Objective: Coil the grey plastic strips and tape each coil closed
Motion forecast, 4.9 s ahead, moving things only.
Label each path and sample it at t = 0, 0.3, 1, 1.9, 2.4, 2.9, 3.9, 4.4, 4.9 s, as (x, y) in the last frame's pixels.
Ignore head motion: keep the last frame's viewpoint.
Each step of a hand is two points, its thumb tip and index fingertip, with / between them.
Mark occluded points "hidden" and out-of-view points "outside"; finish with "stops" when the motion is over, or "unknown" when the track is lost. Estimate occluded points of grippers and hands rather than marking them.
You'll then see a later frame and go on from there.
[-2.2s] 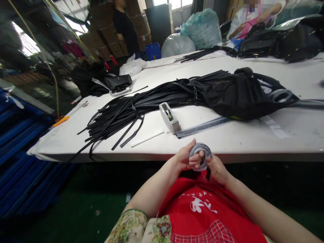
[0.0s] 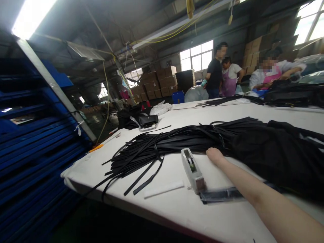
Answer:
small paper strip: hidden (212, 175) outside outside outside outside outside outside outside
right hand: (205, 155)/(206, 153) (220, 180)/(214, 177) outside outside outside outside outside outside outside

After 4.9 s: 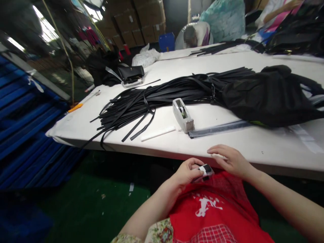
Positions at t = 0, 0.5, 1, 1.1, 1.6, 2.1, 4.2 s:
grey plastic strip: (205, 172) (196, 176) (196, 168) (193, 164) (189, 156) (189, 157) hidden
small paper strip: (202, 171) (195, 176) (195, 169) (193, 164) (189, 157) (190, 158) hidden
piece of clear tape: hidden hidden (192, 131) (195, 133) (192, 158) (192, 159) hidden
left hand: (207, 175)/(203, 167) (199, 183)/(195, 172) (200, 175)/(196, 166) (196, 168)/(193, 159) (192, 160)/(190, 152) (191, 161)/(190, 154) unknown
right hand: (213, 157)/(206, 155) (186, 117)/(186, 120) (193, 128)/(196, 132) (195, 132)/(198, 135) (193, 159)/(198, 164) (191, 159)/(197, 165) (314, 110)/(306, 115)

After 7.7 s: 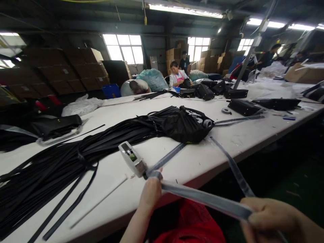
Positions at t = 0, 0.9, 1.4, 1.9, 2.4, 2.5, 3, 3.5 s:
grey plastic strip: (202, 197) (172, 204) (188, 212) (169, 189) (183, 196) (182, 199) (184, 196) (158, 184)
left hand: (159, 180)/(162, 176) (167, 186)/(171, 181) (180, 194)/(194, 226) (160, 177)/(171, 183) (183, 200)/(181, 218) (175, 188)/(185, 214) (182, 202)/(180, 211) (142, 174)/(160, 178)

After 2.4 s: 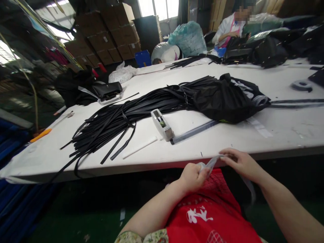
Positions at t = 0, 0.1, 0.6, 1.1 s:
grey plastic strip: (209, 166) (208, 168) (211, 166) (185, 150)
left hand: (210, 169)/(204, 182) (204, 157)/(210, 180) (210, 171)/(203, 176) (172, 138)/(190, 145)
right hand: (224, 161)/(222, 159) (217, 170)/(210, 157) (233, 167)/(227, 174) (203, 183)/(199, 179)

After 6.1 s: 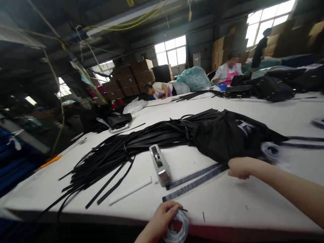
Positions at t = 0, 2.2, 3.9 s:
grey plastic strip: (176, 227) hidden outside

